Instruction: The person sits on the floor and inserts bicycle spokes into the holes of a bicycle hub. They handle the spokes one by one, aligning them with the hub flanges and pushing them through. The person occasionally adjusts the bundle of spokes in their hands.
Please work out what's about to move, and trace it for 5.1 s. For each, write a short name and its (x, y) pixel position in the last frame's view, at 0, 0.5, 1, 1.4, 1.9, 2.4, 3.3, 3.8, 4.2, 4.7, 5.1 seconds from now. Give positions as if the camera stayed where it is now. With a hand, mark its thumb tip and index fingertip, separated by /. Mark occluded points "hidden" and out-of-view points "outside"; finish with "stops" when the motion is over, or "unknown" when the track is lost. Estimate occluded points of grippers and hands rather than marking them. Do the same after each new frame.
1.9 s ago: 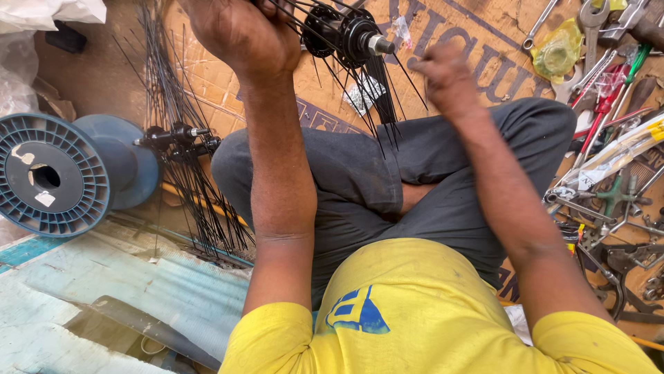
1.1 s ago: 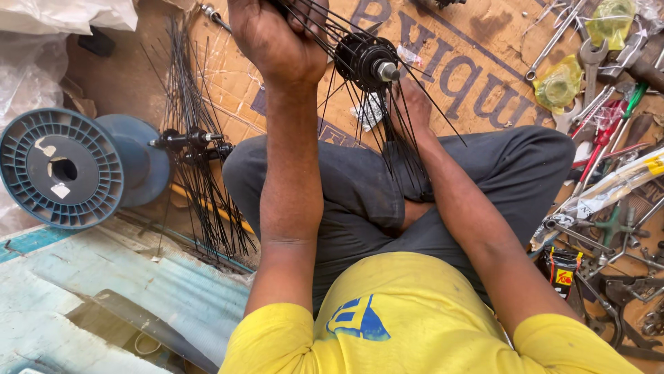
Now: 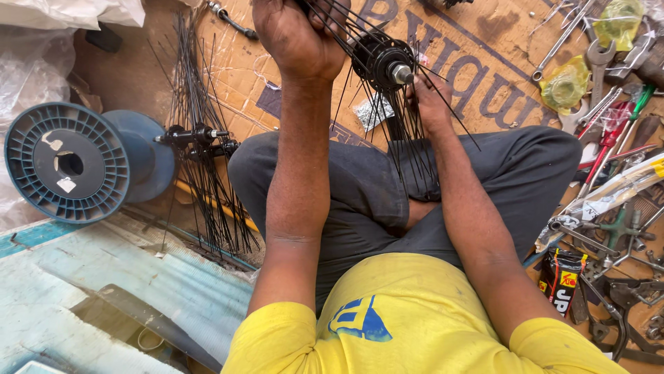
black bicycle hub with threaded spokes: (383, 60) (380, 60) (377, 60) (392, 68) (394, 70) (406, 73) (406, 72) (410, 72) (409, 73) (415, 74) (412, 77)
few loose black spokes: hidden hidden (528, 71) (563, 126) (547, 134) (532, 141) (560, 82) (513, 102) (524, 123) (558, 133) hidden
left hand: outside/(299, 3) outside/(296, 3) outside/(299, 5) outside outside/(323, 1) outside outside outside/(353, 0) outside outside outside
right hand: (413, 77)/(408, 80) (440, 62)/(442, 60) (569, 52)/(561, 54) (596, 160)/(600, 122) (494, 76)/(491, 65) (559, 170)/(545, 129) (593, 87)/(553, 77) (460, 89)/(474, 73) outside/(634, 132) (518, 126)/(520, 80) (522, 105)/(567, 44)

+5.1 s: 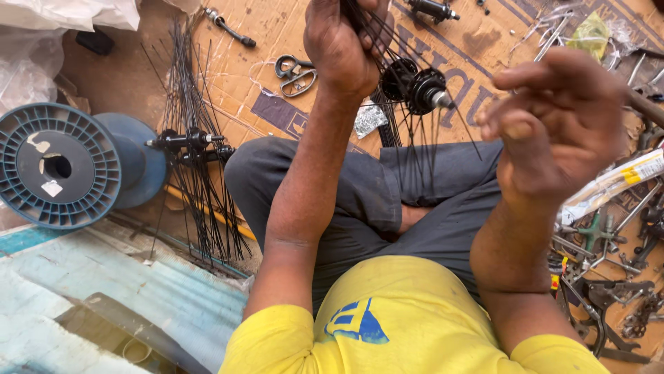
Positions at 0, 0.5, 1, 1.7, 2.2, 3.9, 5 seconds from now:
black bicycle hub with threaded spokes: (413, 85) (444, 151) (587, 225) (610, 207) (636, 206) (623, 358) outside
left hand: outside/(361, 10) (545, 93)/(508, 110) outside outside outside/(645, 136) outside outside
right hand: (517, 112)/(557, 57) (442, 72)/(442, 82) outside/(647, 16) outside/(661, 69) unknown

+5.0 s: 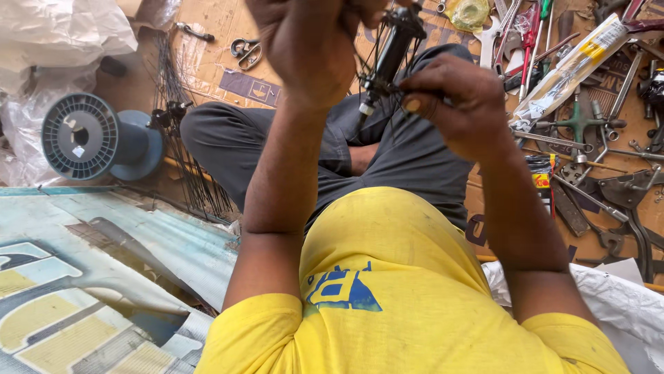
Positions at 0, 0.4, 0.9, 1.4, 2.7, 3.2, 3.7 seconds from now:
black bicycle hub with threaded spokes: (389, 57) outside outside hidden outside outside outside
left hand: outside/(352, 4) outside outside outside outside outside unknown
right hand: (404, 100)/(408, 84) (408, 36)/(407, 22) outside outside outside outside outside

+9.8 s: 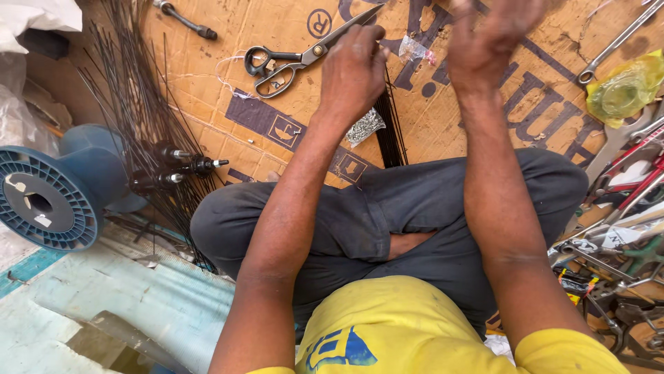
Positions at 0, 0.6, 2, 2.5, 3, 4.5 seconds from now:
bare black bicycle hub: hidden (426, 41) (332, 31) (353, 35) (355, 38) (438, 114)
bundle of black spokes: (389, 123) (389, 123) (389, 123) (389, 123) (393, 101) (558, 362)
black-handled scissors: (303, 59) (303, 59) (271, 56) hidden hidden (538, 157)
left hand: (385, 45)/(380, 30) (381, 37)/(366, 45) outside/(314, 16) outside/(331, 16) (329, 3)/(338, 25) (460, 135)/(454, 107)
right hand: outside (412, 40)/(423, 40) (310, 47)/(307, 21) (433, 77)/(452, 73) (401, 68)/(409, 70) (549, 158)/(531, 138)

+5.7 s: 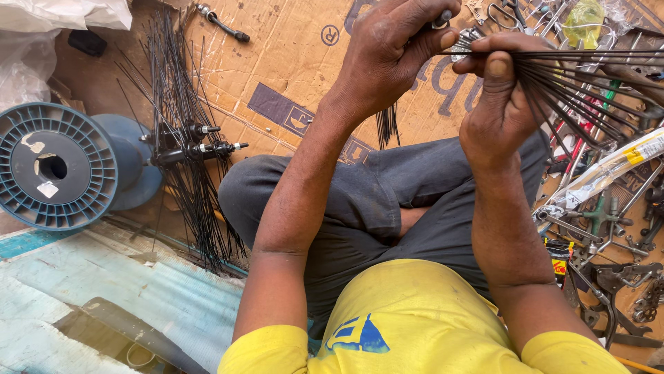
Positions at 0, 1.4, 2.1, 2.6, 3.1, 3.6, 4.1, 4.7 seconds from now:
bare black bicycle hub: (441, 18) (418, 3) hidden hidden hidden hidden hidden hidden
bundle of black spokes: (545, 71) (546, 53) (500, 51) (531, 38) (484, 35) (527, 34) (506, 22) (524, 18)
left hand: (454, 35)/(452, 6) (433, 3)/(423, 7) (434, 10)/(429, 3) (425, 3)/(422, 0) (430, 4)/(424, 4) (420, 0)/outside (420, 2)/outside outside
right hand: (496, 57)/(487, 44) (500, 41)/(493, 26) (455, 39)/(442, 29) (484, 31)/(468, 18) (444, 24)/(437, 20) (495, 32)/(477, 15) (464, 14)/(453, 12) (494, 21)/(484, 7)

